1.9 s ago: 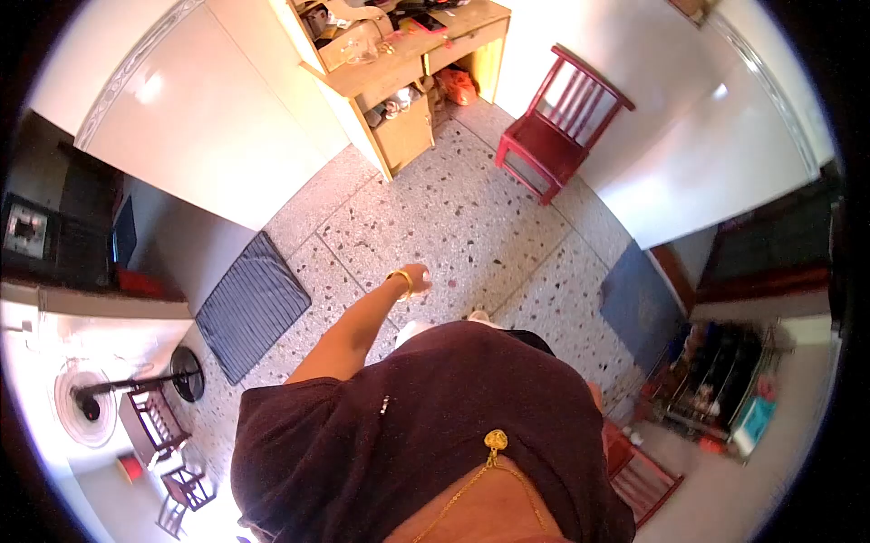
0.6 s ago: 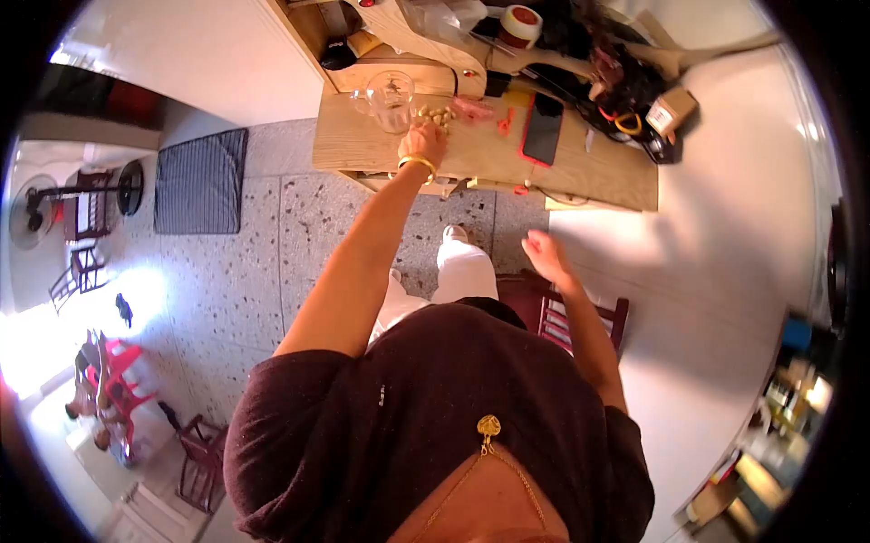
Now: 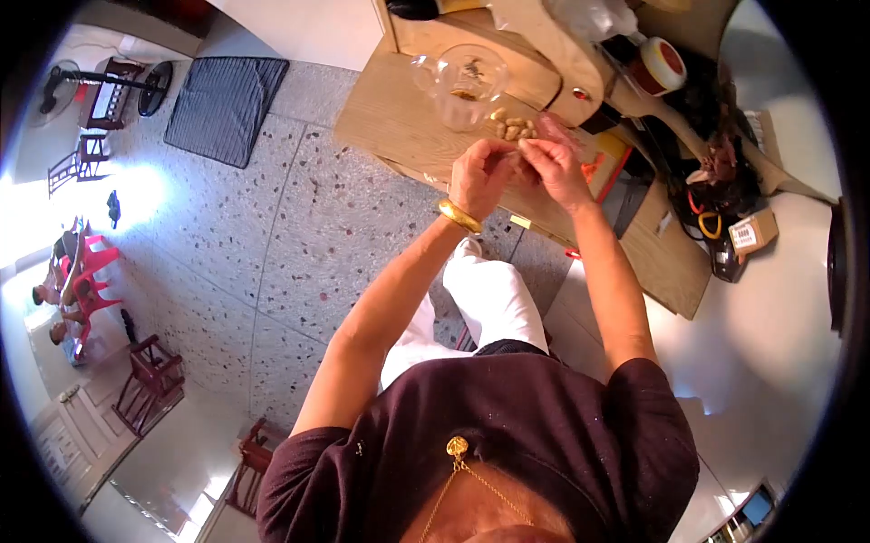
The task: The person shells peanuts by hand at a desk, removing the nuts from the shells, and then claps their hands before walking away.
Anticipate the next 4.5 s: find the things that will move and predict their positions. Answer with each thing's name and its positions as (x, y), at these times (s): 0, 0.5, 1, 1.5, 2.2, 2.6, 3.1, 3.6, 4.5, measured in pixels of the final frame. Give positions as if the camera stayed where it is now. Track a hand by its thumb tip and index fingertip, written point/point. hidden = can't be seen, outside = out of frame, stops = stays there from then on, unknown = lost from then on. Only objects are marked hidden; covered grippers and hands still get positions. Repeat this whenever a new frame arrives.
peanut in tan shell: (518, 147) (504, 160) (505, 172) hidden hidden (525, 170) (546, 161) hidden hidden
left hand: (509, 159)/(507, 151) (506, 164)/(507, 156) (503, 183)/(500, 178) (536, 232)/(542, 233) (523, 178)/(527, 168) (528, 188)/(527, 159) (535, 160)/(540, 159) (532, 168)/(536, 166) (525, 170)/(524, 168)
right hand: (524, 143)/(515, 152) (524, 153)/(515, 162) (517, 163)/(512, 180) (549, 199)/(550, 210) (522, 158)/(508, 164) (527, 177)/(523, 179) (551, 159)/(547, 178) (543, 155)/(535, 172) (533, 155)/(523, 144)

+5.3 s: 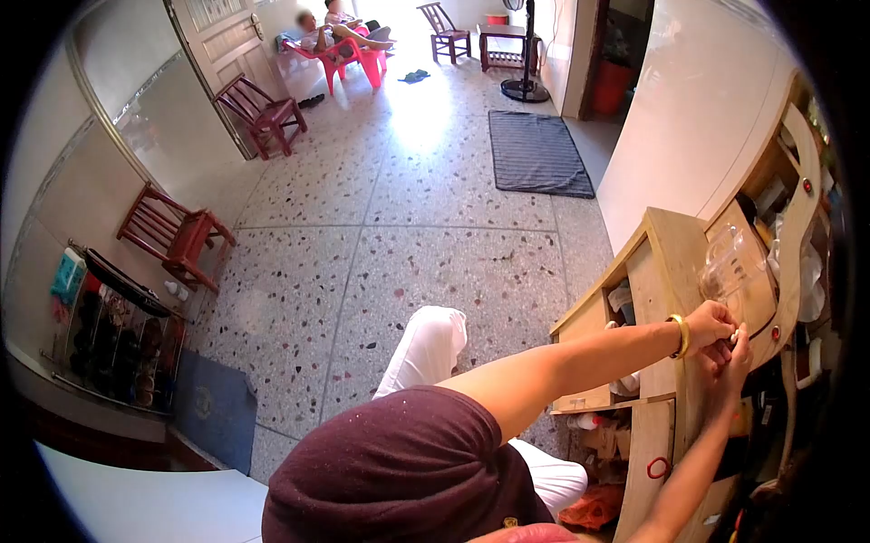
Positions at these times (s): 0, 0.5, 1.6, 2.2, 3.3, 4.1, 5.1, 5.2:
peanut in tan shell: (734, 337) hidden (735, 323) (735, 328) hidden (732, 356) hidden hidden
left hand: (736, 326)/(736, 331) (735, 326)/(732, 336) (738, 311)/(734, 330) (738, 321)/(734, 329) (730, 343)/(734, 338) (734, 341)/(732, 340) outside outside
right hand: (746, 325)/(733, 342) (746, 326)/(729, 341) (735, 328)/(741, 326) (738, 326)/(734, 331) (745, 327)/(733, 329) (762, 335)/(751, 341) (726, 339)/(724, 355) (719, 342)/(721, 356)

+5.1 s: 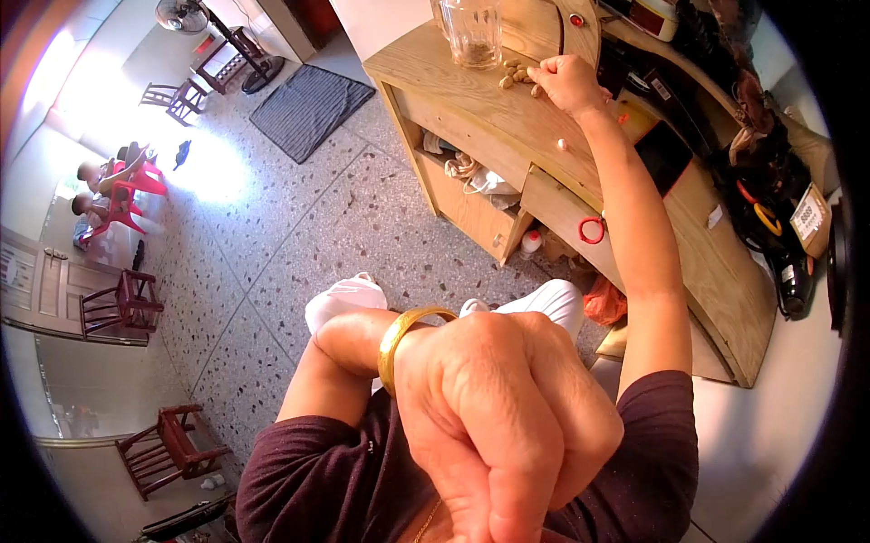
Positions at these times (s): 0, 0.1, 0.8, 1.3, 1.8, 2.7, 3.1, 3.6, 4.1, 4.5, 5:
pale peanut kernel: (561, 144) (561, 144) (582, 188) (598, 232) hidden hidden hidden hidden hidden hidden hidden
peanut in tan shell: hidden hidden (529, 98) (529, 98) (513, 79) (532, 45) (526, 51) (528, 59) (522, 56) stops
left hand: outside (536, 479)/(586, 448) (557, 145)/(554, 141) (586, 225)/(579, 215) outside/(514, 540) (530, 68)/(526, 72) (525, 47)/(523, 52) (527, 57)/(524, 64) (526, 57)/(522, 58) (519, 54)/(530, 57) (522, 58)/(533, 59)
right hand: (529, 73)/(546, 86) (527, 82)/(545, 90) (550, 59)/(558, 76) (532, 60)/(535, 59) (513, 80)/(511, 79) (545, 37)/(538, 38) (539, 47)/(533, 43) (533, 43)/(535, 63) (529, 45)/(539, 73) stops

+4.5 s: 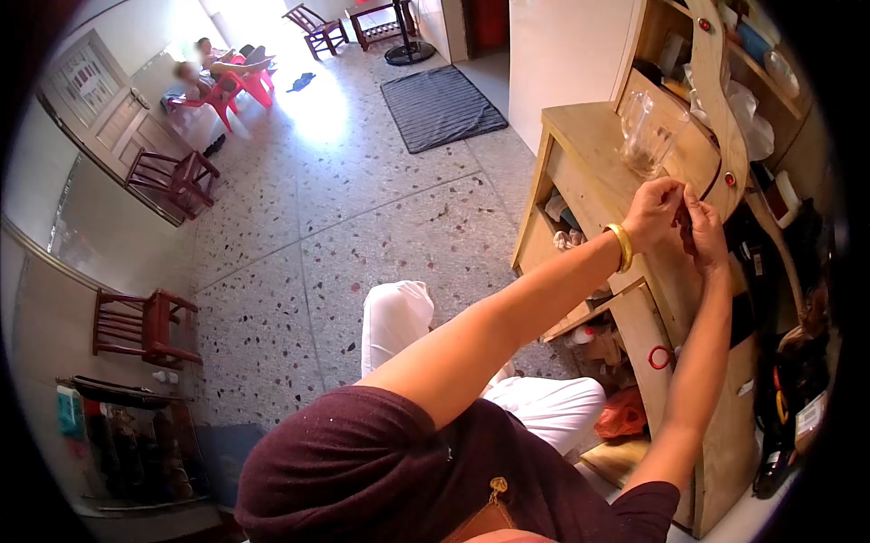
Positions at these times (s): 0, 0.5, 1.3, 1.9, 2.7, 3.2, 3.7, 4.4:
right hand: (690, 185)/(685, 217) (688, 187)/(684, 215) (687, 197)/(679, 212) (693, 189)/(686, 212) (704, 193)/(695, 210) (692, 198)/(687, 216) (686, 202)/(681, 220) (684, 203)/(679, 212)

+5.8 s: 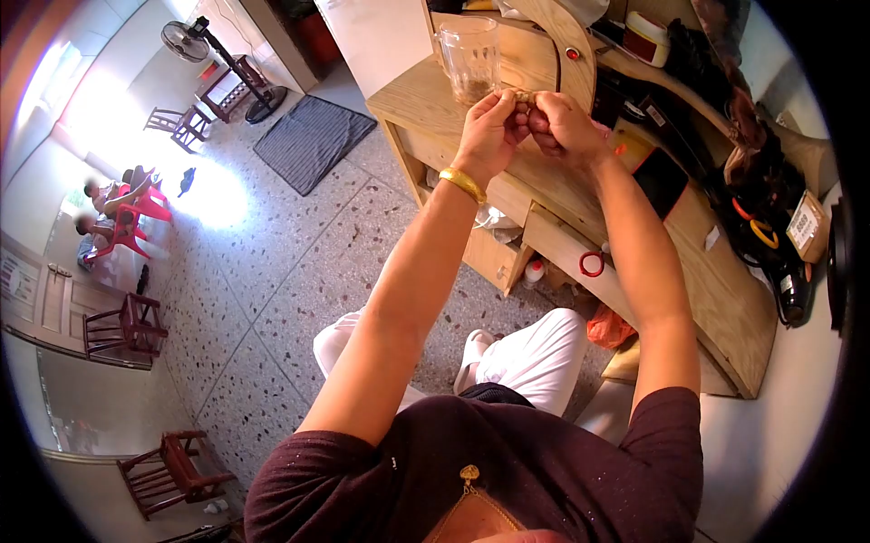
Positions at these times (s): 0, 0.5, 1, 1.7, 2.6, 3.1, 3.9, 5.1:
left hand: (508, 91)/(518, 95) (508, 87)/(514, 87) (530, 101)/(533, 94) (533, 108)/(536, 102) (532, 105)/(533, 99) (533, 108)/(538, 103) (522, 101)/(529, 92) (521, 98)/(535, 95)
right hand: (537, 100)/(531, 117) (528, 88)/(528, 87) (538, 96)/(544, 103) (541, 103)/(547, 116) (538, 102)/(542, 112) (543, 103)/(547, 115) (534, 95)/(539, 104) (536, 94)/(535, 101)

